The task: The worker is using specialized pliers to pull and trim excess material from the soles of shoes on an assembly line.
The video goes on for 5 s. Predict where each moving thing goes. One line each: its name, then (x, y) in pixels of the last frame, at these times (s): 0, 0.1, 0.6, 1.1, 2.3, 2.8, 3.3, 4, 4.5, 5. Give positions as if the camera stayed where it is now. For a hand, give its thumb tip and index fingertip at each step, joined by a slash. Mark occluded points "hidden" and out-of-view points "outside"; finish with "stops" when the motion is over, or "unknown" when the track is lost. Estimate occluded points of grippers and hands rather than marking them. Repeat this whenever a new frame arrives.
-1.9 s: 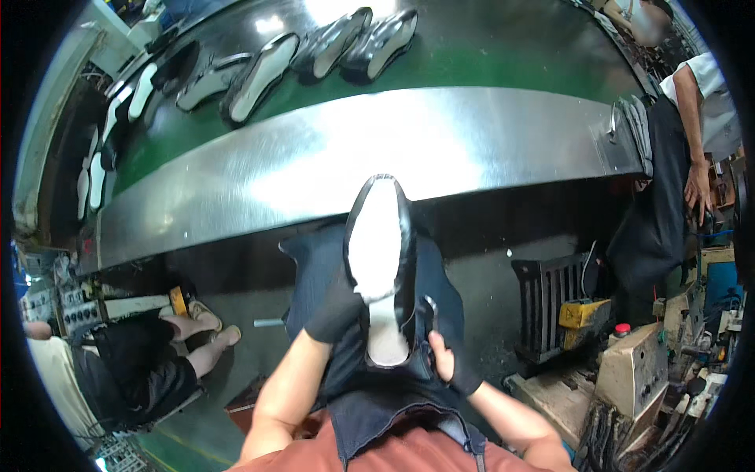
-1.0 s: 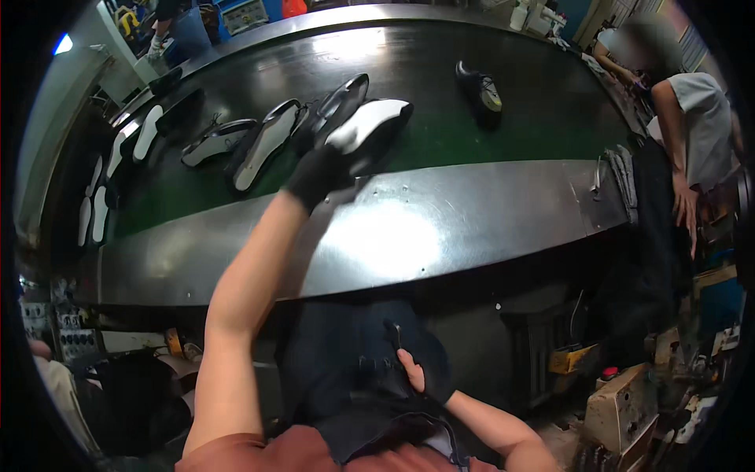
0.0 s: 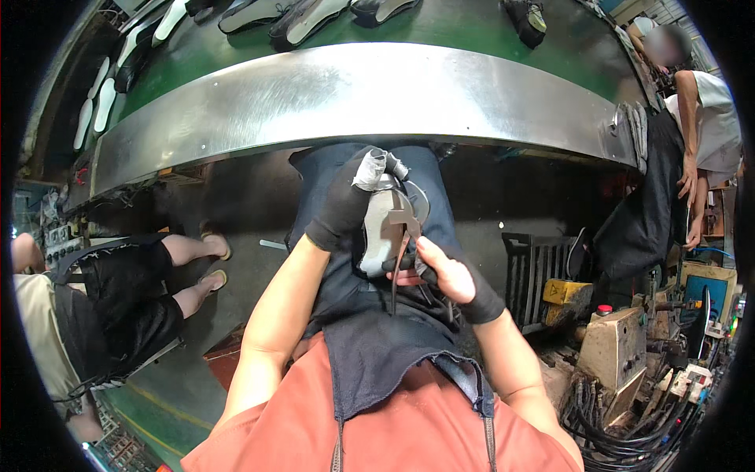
metal lasting pliers: (405, 236) (408, 234) (398, 229) (414, 356) (418, 232) (469, 232) (420, 264) (409, 278) (410, 286) (405, 253)
black shoe with white insole: (382, 222) (381, 222) (385, 228) (383, 303) (400, 235) (422, 215) (404, 226) (394, 230) stops
left hand: (379, 154)/(398, 171) (378, 153)/(401, 171) (379, 162)/(406, 183) (362, 254)/(406, 259) (369, 262)/(364, 230) (424, 219)/(403, 185) (400, 276)/(375, 229) (391, 285)/(375, 259) (386, 269)/(384, 258) (397, 264)/(390, 244)
right hand: (421, 240)/(392, 256) (422, 232)/(391, 251) (392, 254)/(392, 268) (408, 361)/(416, 338) (428, 245)/(453, 242) (484, 242)/(501, 251) (436, 277)/(441, 276) (417, 290)/(435, 288) (418, 300)/(434, 297) (433, 278)/(445, 274)

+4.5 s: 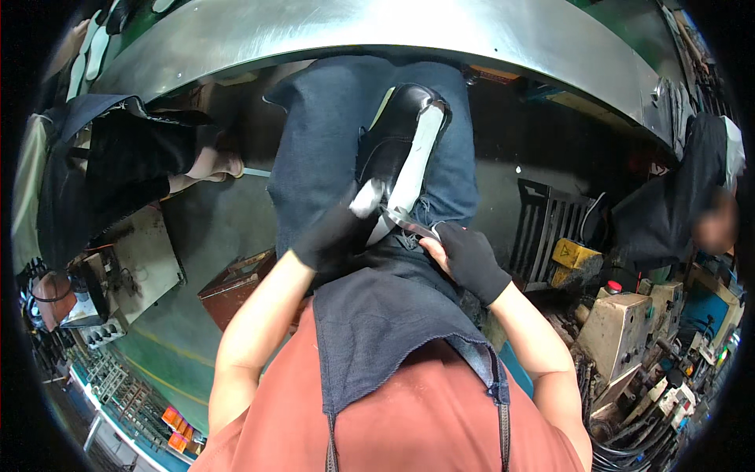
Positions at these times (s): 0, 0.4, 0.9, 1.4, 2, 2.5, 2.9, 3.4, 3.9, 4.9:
metal lasting pliers: (414, 227) (411, 188) (428, 219) (405, 205) (384, 259) (393, 255) (471, 209) (408, 197) (425, 176) (398, 195)
black shoe with white insole: (403, 159) (400, 155) (402, 156) (411, 157) (402, 159) (405, 158) (324, 159) (409, 145) (403, 129) (393, 143)
left hand: (387, 205)/(388, 191) (401, 200)/(395, 175) (379, 194)/(380, 191) (398, 228)/(389, 192) (393, 231)/(365, 174) (385, 238)/(359, 185) (334, 153)/(301, 92) (397, 203)/(362, 151) (381, 166)/(366, 135) (393, 198)/(379, 149)
right hand: (422, 245)/(441, 242) (442, 224)/(457, 220) (440, 241)/(446, 246) (420, 232)/(434, 228) (401, 279)/(420, 261) (406, 261)/(427, 250) (471, 240)/(475, 250) (427, 209)/(454, 210) (443, 192)/(463, 200) (417, 213)/(443, 192)

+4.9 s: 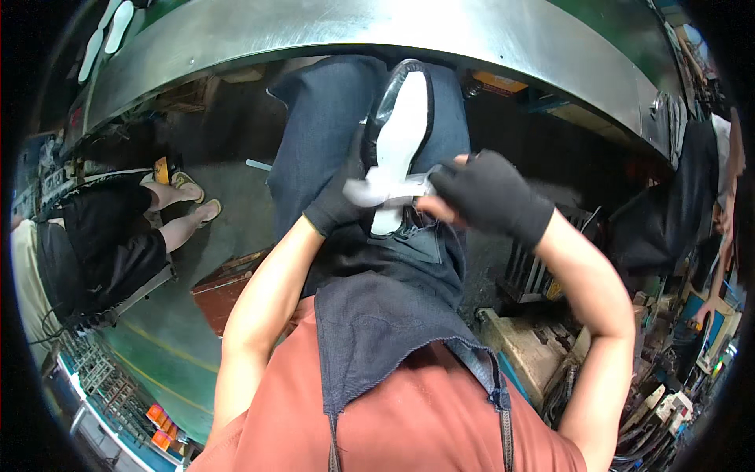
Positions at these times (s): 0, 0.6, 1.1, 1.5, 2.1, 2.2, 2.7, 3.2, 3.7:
metal lasting pliers: (403, 189) (433, 121) (473, 184) (458, 168) (457, 119) (456, 120) (474, 174) (413, 176) (420, 192)
black shoe with white insole: (399, 142) (409, 151) (387, 152) outside outside outside outside outside hidden
black shoe with white insole: hidden hidden hidden outside outside outside (319, 160) (388, 158) (386, 189)
left hand: (397, 194)/(386, 146) (406, 134)/(403, 123) (399, 174)/(394, 145) outside outside outside (273, 123)/(274, 87) (410, 80)/(425, 97) (391, 85)/(424, 112)
right hand: (422, 207)/(447, 188) (452, 163)/(457, 175) (478, 197)/(444, 230) (462, 175)/(432, 202) (462, 126)/(449, 132) (465, 123)/(446, 136) (478, 186)/(446, 206) (417, 212)/(401, 230) (423, 216)/(408, 246)

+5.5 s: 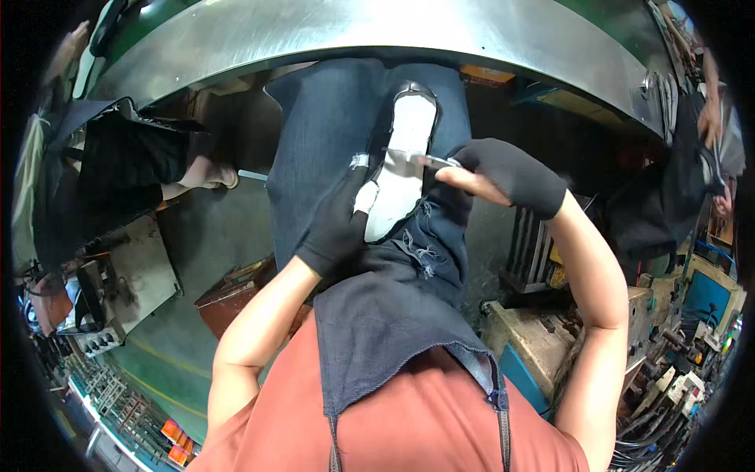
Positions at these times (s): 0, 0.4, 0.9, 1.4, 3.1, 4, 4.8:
metal lasting pliers: (427, 162) (454, 183) (419, 187) (414, 208) (410, 203) (484, 210) (413, 166)
black shoe with white insole: (401, 165) (422, 154) (404, 158) (401, 157) (399, 153) (307, 162) (395, 133)
left hand: (364, 193)/(356, 162) (406, 140)/(386, 103) (394, 213)/(362, 164) (392, 218)/(352, 174) (387, 224)/(357, 172) (323, 150)/(281, 83) (380, 177)/(363, 141)
right hand: (443, 170)/(464, 178) (464, 178)/(470, 202) (434, 206)/(439, 208) (427, 226)/(446, 231) (420, 221)/(440, 220) (480, 237)/(488, 245) (429, 176)/(450, 159)

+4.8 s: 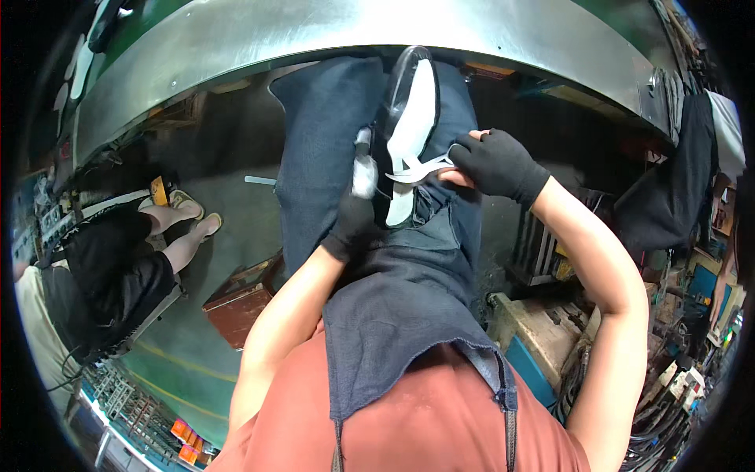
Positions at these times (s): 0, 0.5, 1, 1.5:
metal lasting pliers: (427, 169) (373, 281) (420, 165) (423, 194)
black shoe with white insole: (407, 133) (391, 127) (404, 140) (401, 139)
left hand: (392, 180)/(373, 142) (380, 153)/(363, 126) (362, 132)/(389, 139) (403, 155)/(374, 112)
right hand: (444, 179)/(464, 161) (419, 270)/(425, 247) (441, 186)/(455, 194) (450, 219)/(474, 200)

